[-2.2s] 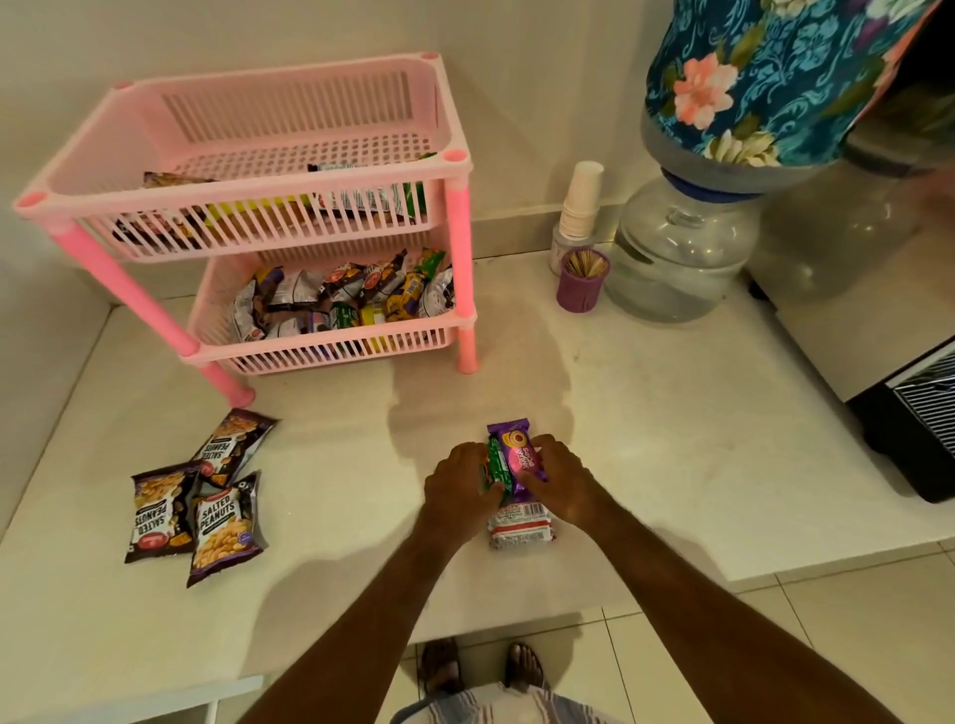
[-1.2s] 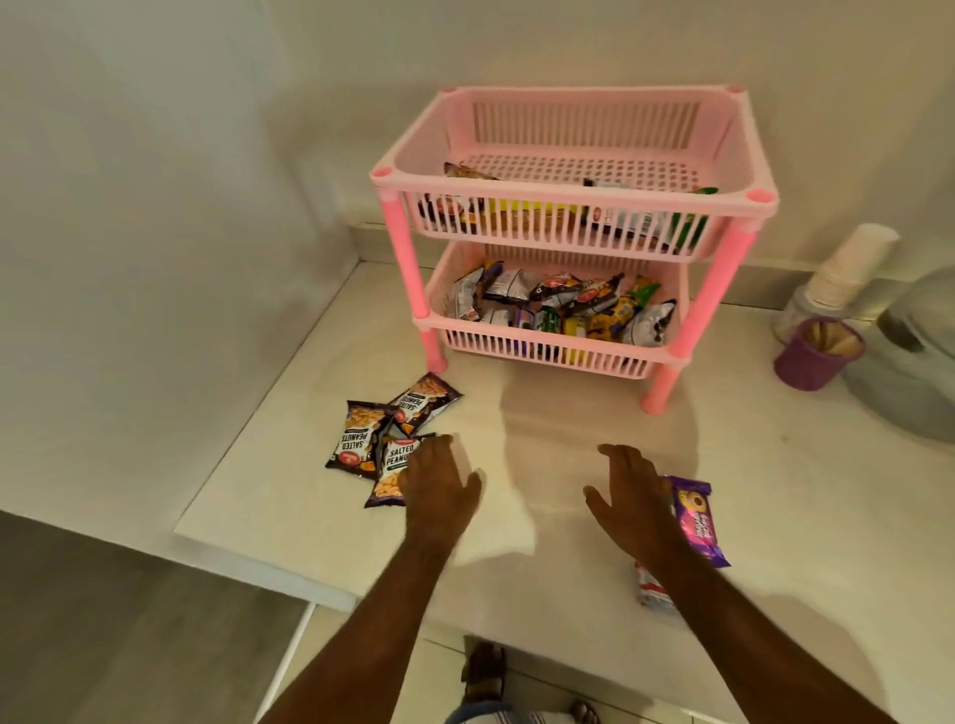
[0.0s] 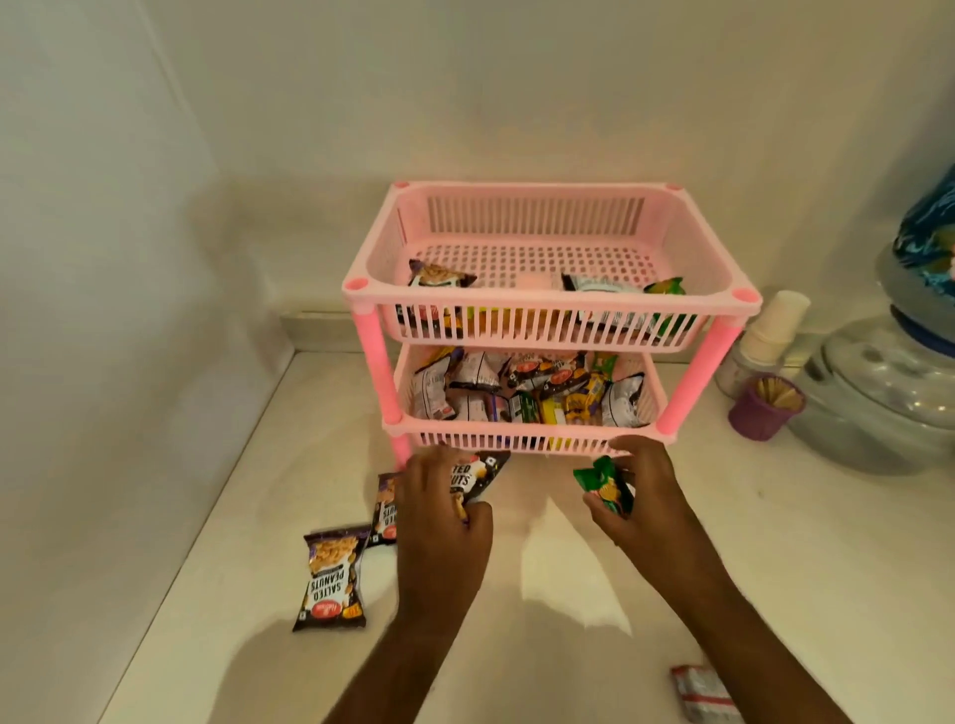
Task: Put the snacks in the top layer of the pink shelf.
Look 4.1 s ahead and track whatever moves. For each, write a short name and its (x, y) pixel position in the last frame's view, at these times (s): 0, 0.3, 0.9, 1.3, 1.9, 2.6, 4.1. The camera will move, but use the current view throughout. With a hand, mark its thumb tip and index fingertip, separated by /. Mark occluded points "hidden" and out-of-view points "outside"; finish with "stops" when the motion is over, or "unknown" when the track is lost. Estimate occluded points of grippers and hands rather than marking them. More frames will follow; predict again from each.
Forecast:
salted peanuts packet: (469, 481) (456, 310) (469, 207) (459, 250) stops
salted peanuts packet: (388, 508) (388, 508) (388, 508) (388, 508) (388, 508) hidden (421, 498)
green snack packet: (604, 482) (575, 335) (542, 230) (518, 250) (510, 253) stops
purple biscuit packet: (719, 602) (719, 602) (719, 602) (719, 602) (719, 602) (719, 602) (704, 586)
left hand: (473, 505)/(467, 455) (468, 331)/(453, 275) (463, 218)/(463, 195) (479, 227)/(456, 222) (473, 202)/(465, 184) (475, 462)/(471, 451) (439, 515)/(415, 493)
right hand: (584, 500)/(606, 448) (551, 345)/(579, 291) (522, 214)/(546, 190) (498, 234)/(519, 227) (562, 200)/(575, 189) (675, 468)/(689, 471) (680, 587)/(703, 545)

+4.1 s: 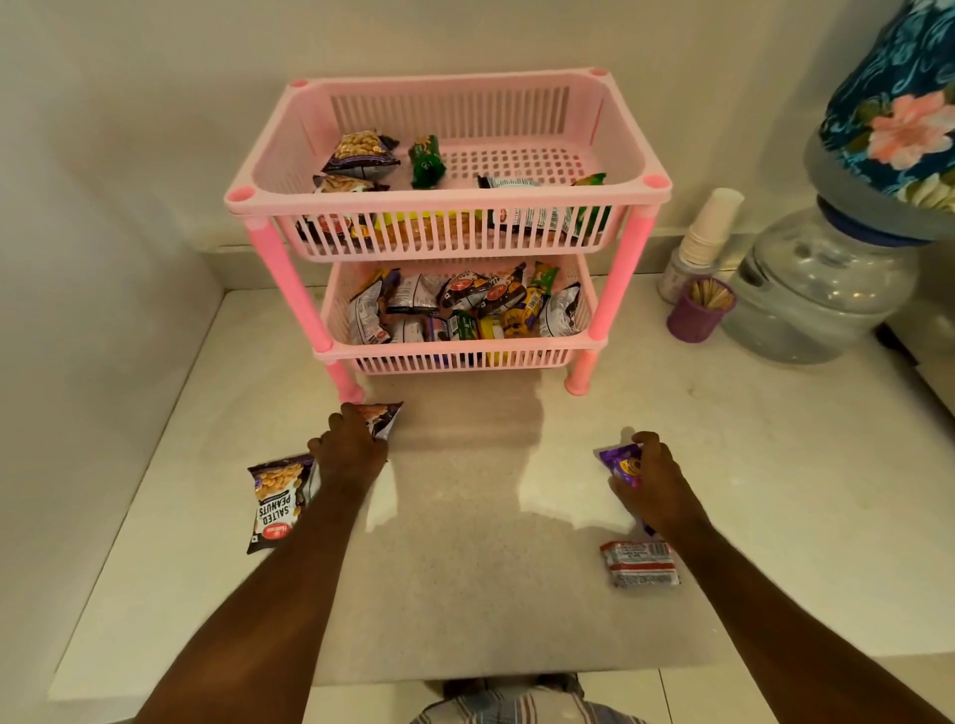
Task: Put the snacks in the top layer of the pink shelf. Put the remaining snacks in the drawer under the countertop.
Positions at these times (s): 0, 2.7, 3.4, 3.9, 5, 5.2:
salted peanuts packet: (367, 427) (525, 163) (514, 162) stops
purple biscuit packet: (631, 478) (608, 462) (624, 471) stops
left hand: (382, 440)/(356, 421) (589, 123)/(575, 91) (560, 469)/(547, 426) (564, 532)/(546, 483) (805, 627)/(798, 568) (794, 628)/(783, 568)
right hand: (611, 481)/(633, 442) (602, 480)/(615, 426) (634, 503)/(648, 461) (680, 540)/(696, 495) (907, 681)/(899, 663) (900, 678)/(900, 655)

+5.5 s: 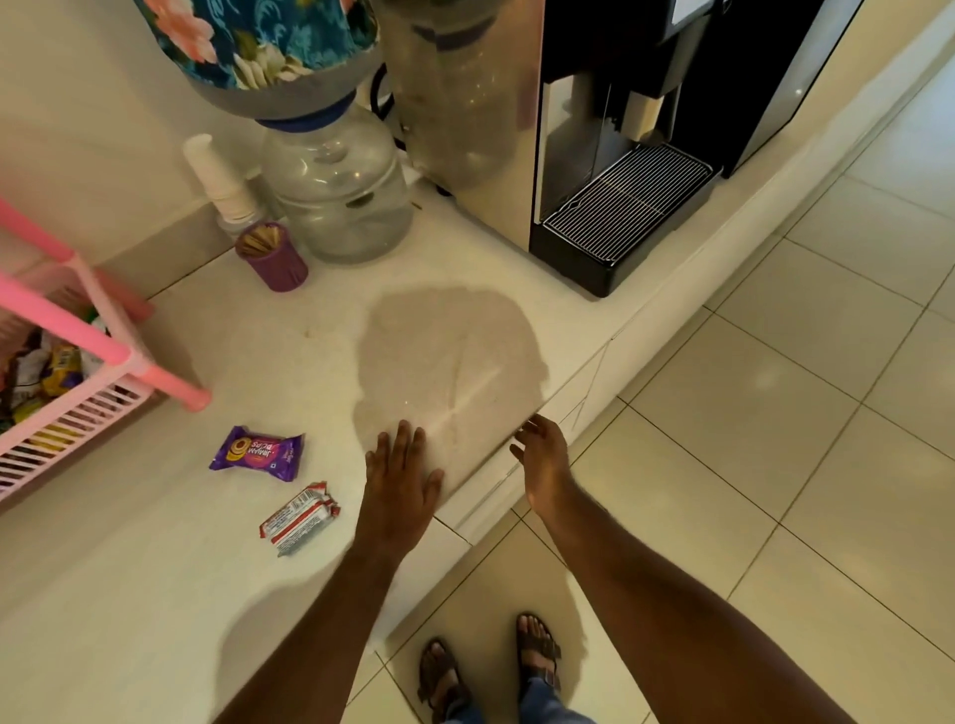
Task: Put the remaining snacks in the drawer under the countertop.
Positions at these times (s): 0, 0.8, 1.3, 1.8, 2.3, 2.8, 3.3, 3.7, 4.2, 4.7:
purple biscuit packet: (257, 452) (257, 452) (257, 452) (257, 452) (257, 452) (257, 452) (263, 456) (271, 450) (477, 447) (528, 478)
silver and red snack packet: (298, 518) (298, 518) (298, 518) (298, 518) (298, 518) (292, 527) (327, 498) (424, 462) (549, 466) (562, 458)
white drawer: (528, 451) (567, 465) (607, 505) stops
left hand: (437, 474)/(416, 433) (437, 474)/(418, 430) (439, 473)/(418, 429) (422, 483)/(406, 435) (289, 521)/(261, 476) (204, 542)/(178, 497) (232, 478)/(246, 430) (264, 469)/(257, 444) (474, 474)/(453, 456) (546, 492)/(510, 466)
right hand: (523, 440)/(521, 421) (571, 457)/(573, 475) (622, 494)/(628, 526) (548, 493)/(569, 463) (334, 517)/(339, 471) (287, 551)/(272, 500) (325, 523)/(317, 468) (410, 487)/(423, 437) (533, 490)/(552, 450) (553, 479)/(570, 442)

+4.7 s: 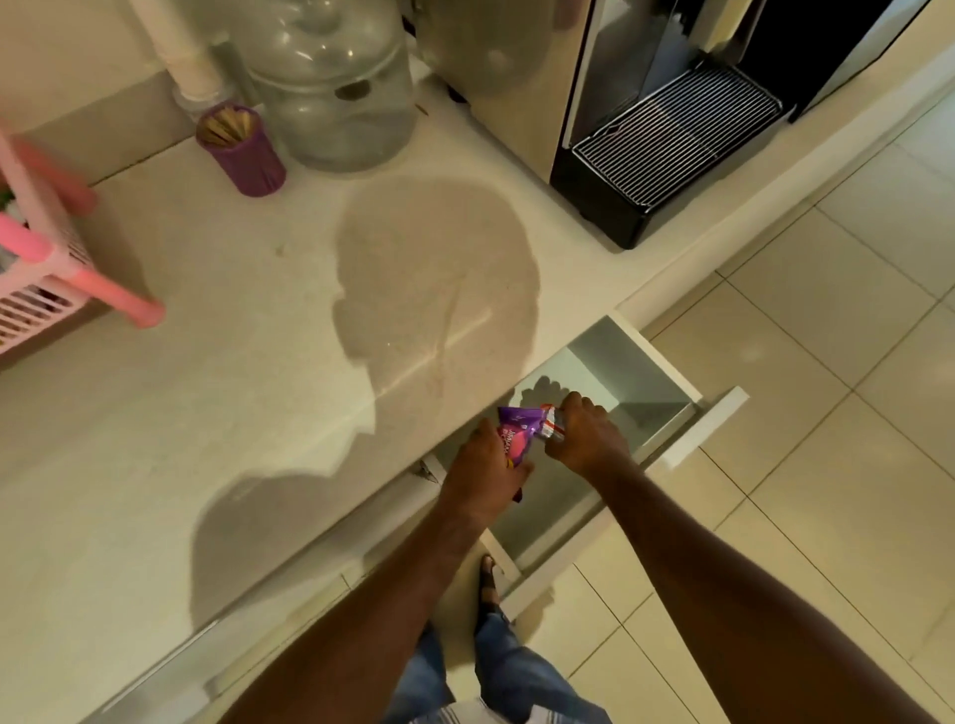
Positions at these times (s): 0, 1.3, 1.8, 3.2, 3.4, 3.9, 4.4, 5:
silver and red snack packet: (555, 424) (547, 458) (544, 447) stops
left hand: (534, 460)/(498, 427) (537, 466)/(486, 463) (534, 457)/(482, 459) (240, 439)/(210, 400) (147, 481)/(109, 445) outside outside outside
right hand: (543, 445)/(565, 408) (545, 455)/(561, 427) (539, 451)/(558, 425) (281, 440)/(314, 370) (193, 468)/(220, 396) (81, 534)/(98, 459) (89, 547)/(97, 473) (56, 545)/(71, 472)

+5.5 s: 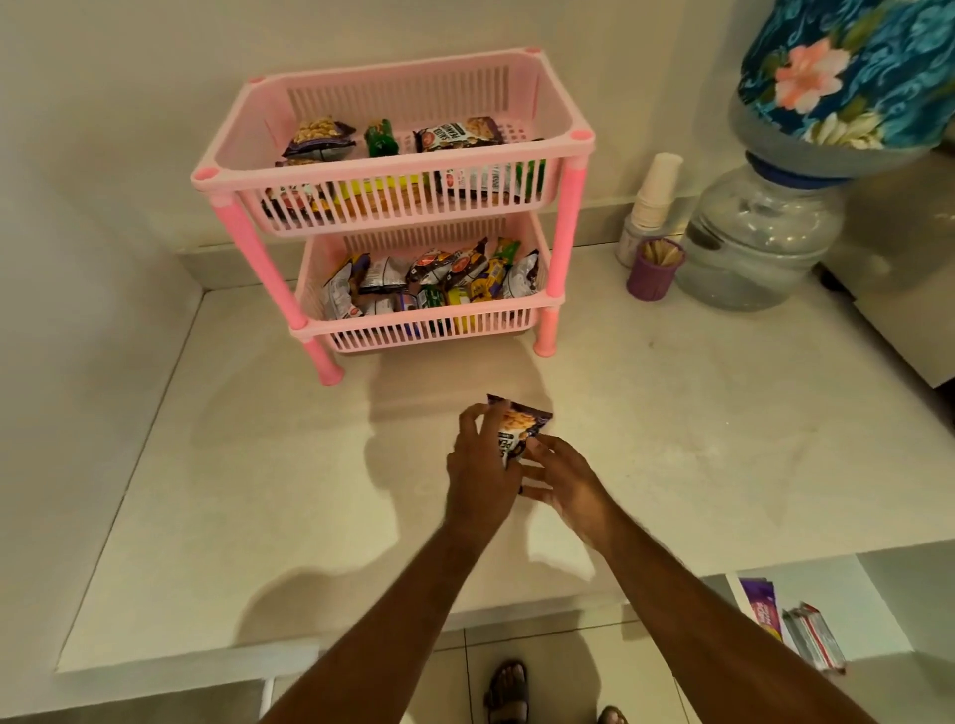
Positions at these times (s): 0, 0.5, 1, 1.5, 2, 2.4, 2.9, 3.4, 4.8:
salted peanuts packet: (513, 430) (652, 468) (888, 592) (840, 624) (767, 617) (778, 613) (838, 645) (838, 645) hidden
white drawer: (865, 657) (865, 657) (865, 657) (865, 657) (865, 657) (865, 657) (865, 657) outside (883, 572)
left hand: (516, 459)/(507, 406) (610, 469)/(585, 424) (690, 491)/(676, 446) (743, 497)/(722, 450) (742, 498)/(724, 448) (739, 497)/(723, 449) (797, 538)/(786, 490) outside/(934, 683) (776, 597)/(794, 529)
right hand: (528, 441)/(520, 440) (661, 464)/(648, 458) (891, 593)/(860, 582) (819, 623)/(841, 627) (759, 631)/(771, 607) (777, 625)/(796, 603) (948, 672)/outside outside (929, 580)/outside

